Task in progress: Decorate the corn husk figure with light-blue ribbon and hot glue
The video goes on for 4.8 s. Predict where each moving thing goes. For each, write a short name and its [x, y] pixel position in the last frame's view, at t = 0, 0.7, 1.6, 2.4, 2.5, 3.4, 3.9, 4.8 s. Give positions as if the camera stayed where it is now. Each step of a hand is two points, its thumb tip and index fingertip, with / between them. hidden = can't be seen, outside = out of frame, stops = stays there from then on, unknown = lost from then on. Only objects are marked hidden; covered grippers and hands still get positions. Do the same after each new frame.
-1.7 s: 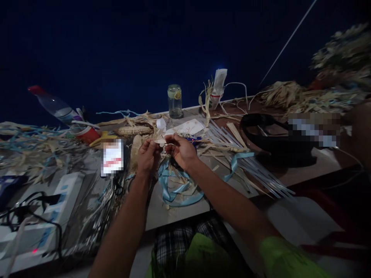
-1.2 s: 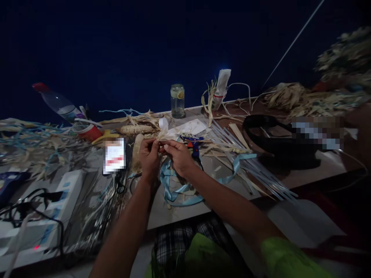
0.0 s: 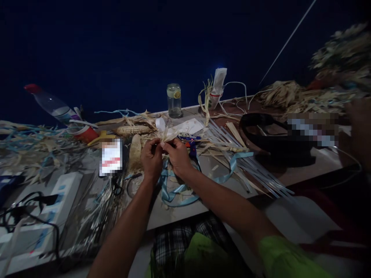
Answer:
corn husk flower figure: [163, 139] [158, 144] [156, 137] [158, 142] [158, 141] [148, 136] [154, 137] [165, 135]
left hand: [161, 144]/[160, 140] [156, 144]/[154, 142] [153, 141]/[153, 142] [158, 142]/[156, 142] [157, 142]/[155, 142] [150, 140]/[144, 140] [154, 141]/[148, 140] [166, 147]/[163, 143]
right hand: [162, 143]/[164, 144] [161, 149]/[156, 147] [167, 141]/[165, 137] [163, 140]/[165, 141] [163, 141]/[165, 142] [175, 133]/[174, 131] [165, 143]/[163, 141] [167, 140]/[168, 141]

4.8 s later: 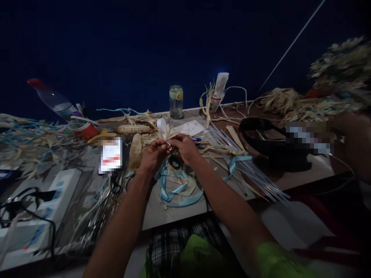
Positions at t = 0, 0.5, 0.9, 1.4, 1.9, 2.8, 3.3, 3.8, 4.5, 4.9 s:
corn husk flower figure: [166, 135] [165, 137] [162, 139] [158, 135] [158, 138] [157, 137] [163, 140] [161, 140] [146, 139] [147, 138]
black-handled scissors: [173, 159] [173, 159] [173, 159] [173, 159] [173, 159] [173, 159] [173, 159] [173, 159] [171, 158] [168, 147]
left hand: [167, 147]/[164, 143] [168, 146]/[166, 145] [164, 144]/[160, 141] [162, 144]/[158, 142] [164, 145]/[159, 145] [163, 145]/[158, 145] [165, 144]/[163, 140] [164, 141]/[163, 145] [154, 139]/[155, 151] [152, 138]/[157, 147]
right hand: [168, 141]/[169, 141] [168, 142]/[168, 142] [171, 139]/[170, 133] [177, 135]/[174, 132] [189, 162]/[183, 163] [170, 148]/[169, 146] [170, 141]/[172, 143] [170, 139]/[170, 143] [176, 156]/[173, 150] [175, 149]/[173, 147]

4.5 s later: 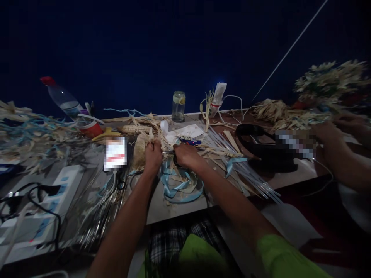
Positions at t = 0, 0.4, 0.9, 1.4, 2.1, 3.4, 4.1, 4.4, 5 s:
corn husk flower figure: [152, 138] [153, 137] [155, 137] [158, 137] [151, 138] [160, 143] [151, 138] stops
black-handled scissors: [174, 157] [172, 147] [169, 142] [172, 143] [172, 142] [184, 135] [169, 146] stops
left hand: [159, 139]/[160, 149] [158, 137]/[162, 146] [158, 137]/[163, 138] [164, 140]/[167, 139] [160, 141]/[160, 147] [172, 144]/[170, 146] [162, 138]/[159, 142] stops
right hand: [178, 155]/[176, 150] [178, 149]/[176, 147] [174, 142]/[173, 143] [168, 145]/[170, 143] [169, 149]/[169, 141] [176, 140]/[181, 131] [167, 155]/[165, 146] stops

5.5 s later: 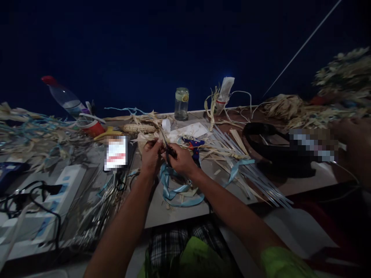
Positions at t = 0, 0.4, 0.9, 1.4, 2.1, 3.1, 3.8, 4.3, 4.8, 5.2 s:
corn husk flower figure: [150, 138] [148, 138] [143, 138] [142, 136] [138, 131] [140, 131] [143, 128] [144, 129] [147, 131] [149, 133]
black-handled scissors: [169, 147] [169, 147] [169, 147] [170, 149] [177, 153] [176, 149] [177, 153] [177, 153] [179, 146] [175, 148]
left hand: [163, 140]/[159, 140] [161, 139]/[157, 141] [155, 136]/[152, 141] [152, 136]/[149, 141] [150, 136]/[150, 138] [152, 136]/[152, 137] stops
right hand: [166, 155]/[164, 148] [167, 155]/[165, 148] [166, 155]/[166, 149] [167, 156]/[166, 152] [178, 160]/[175, 158] [174, 159]/[172, 155] [174, 160]/[172, 157] [174, 160]/[173, 158] [174, 153]/[173, 149] [173, 157]/[170, 150]

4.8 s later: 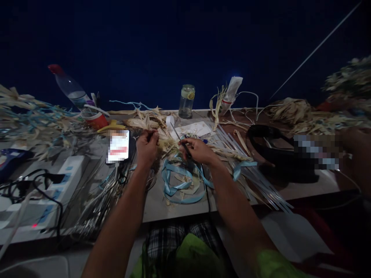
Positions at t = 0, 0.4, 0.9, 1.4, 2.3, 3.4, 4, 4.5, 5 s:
corn husk flower figure: [151, 126] [153, 128] [156, 131] [164, 132] [174, 135] [179, 141] [181, 143] [183, 149] [183, 144]
black-handled scissors: [183, 144] [178, 146] [173, 148] [178, 156] stops
right hand: [177, 150]/[176, 146] [176, 154]/[173, 146] [174, 156]/[176, 154] [173, 137]/[173, 136] [178, 140]/[176, 143] [184, 140]/[184, 141] [184, 139]/[187, 146] [184, 140]/[188, 149] [193, 127]/[187, 140]

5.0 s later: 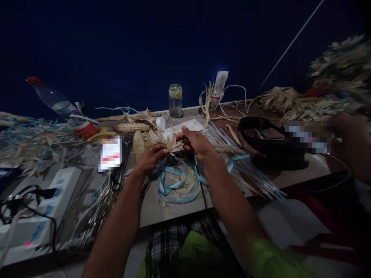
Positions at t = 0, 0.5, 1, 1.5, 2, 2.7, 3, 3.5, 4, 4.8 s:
corn husk flower figure: [173, 145] [167, 141] [154, 136] [151, 133] [156, 133] [157, 132] [158, 132] [157, 132] [155, 132] [153, 131]
left hand: [169, 151]/[168, 153] [163, 146]/[162, 148] [156, 141]/[154, 144] [153, 138]/[152, 141] [156, 141]/[156, 143] [157, 140]/[157, 145] [157, 140]/[158, 145] [157, 140]/[158, 144] [156, 139]/[156, 144] [154, 139]/[156, 142]
right hand: [180, 127]/[177, 141] [181, 127]/[174, 134] [172, 139]/[171, 135] [175, 141]/[173, 143] [158, 140]/[162, 140] [159, 141]/[161, 141] [163, 141]/[163, 140] [161, 141]/[163, 139] [188, 152]/[194, 156] [195, 145]/[193, 148]

